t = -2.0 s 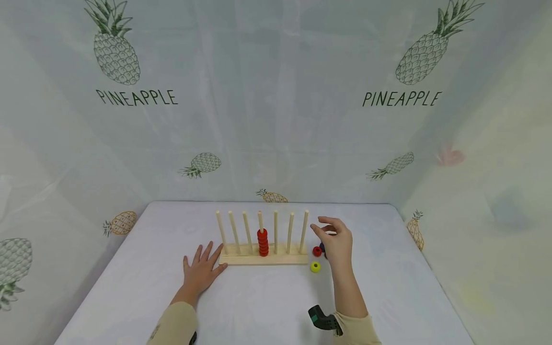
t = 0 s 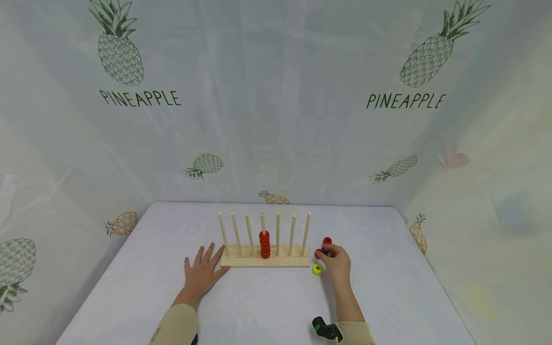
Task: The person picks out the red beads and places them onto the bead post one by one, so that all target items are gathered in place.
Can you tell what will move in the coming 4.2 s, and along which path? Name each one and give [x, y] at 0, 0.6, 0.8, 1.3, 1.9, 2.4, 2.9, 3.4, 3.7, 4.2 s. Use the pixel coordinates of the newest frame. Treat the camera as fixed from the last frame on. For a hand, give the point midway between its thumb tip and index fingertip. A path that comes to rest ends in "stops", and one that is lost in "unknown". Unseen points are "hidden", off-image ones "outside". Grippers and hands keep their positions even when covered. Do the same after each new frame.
red bead: [318, 254] [318, 254] [318, 254] [320, 254] [319, 254] [319, 249] [319, 246] [314, 245] [310, 245] [298, 238]
right hand: [323, 253] [322, 255] [322, 257] [321, 257] [321, 257] [322, 253] [320, 249] [314, 247] [309, 246] [297, 240]

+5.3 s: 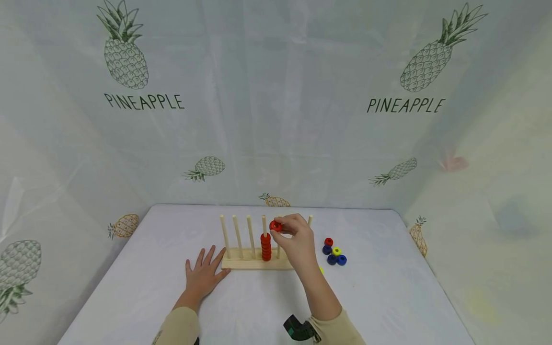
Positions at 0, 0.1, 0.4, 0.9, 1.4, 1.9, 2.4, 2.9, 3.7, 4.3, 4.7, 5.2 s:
red bead: [276, 226] [274, 225] [270, 221] [267, 218] [267, 216] [266, 215] [265, 215] [264, 215] [264, 218] [265, 232] stops
right hand: [272, 228] [271, 227] [267, 223] [264, 220] [266, 217] [265, 217] [264, 217] [263, 216] [261, 220] [261, 220] [265, 220] [274, 223]

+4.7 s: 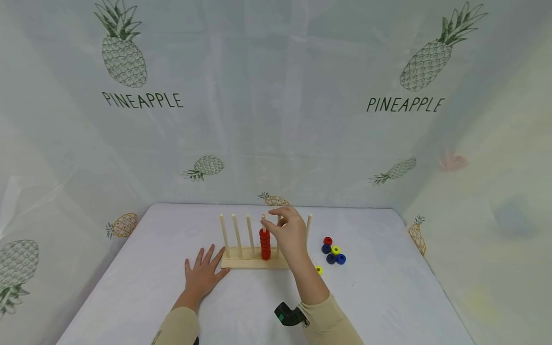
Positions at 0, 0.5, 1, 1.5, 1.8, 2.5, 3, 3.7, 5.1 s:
right hand: [265, 219] [273, 222] [287, 226] [299, 232] [308, 239] [317, 241] [322, 240] [326, 239] [330, 243]

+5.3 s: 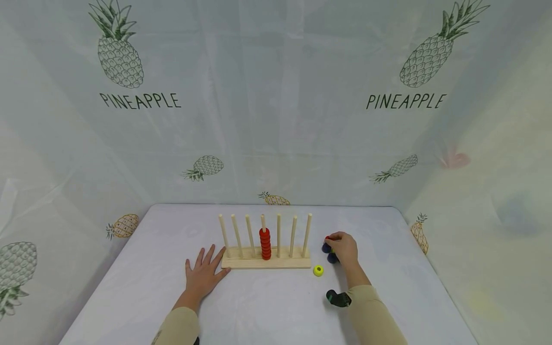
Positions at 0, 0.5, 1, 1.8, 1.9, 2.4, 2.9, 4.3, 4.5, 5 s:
red bead: [329, 239] [329, 239] [330, 238] [327, 222] [327, 219] [321, 209] [313, 205] [272, 212] [267, 214] [265, 216]
right hand: [331, 243] [331, 243] [332, 242] [329, 224] [328, 222] [324, 211] [314, 207] [270, 215] [266, 217] [264, 219]

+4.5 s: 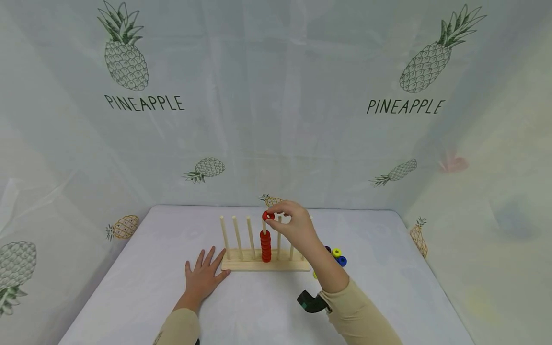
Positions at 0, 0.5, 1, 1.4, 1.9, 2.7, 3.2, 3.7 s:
red bead: [268, 216] [266, 217] [264, 218] [264, 218] [264, 217] [264, 217] [265, 230] [265, 230]

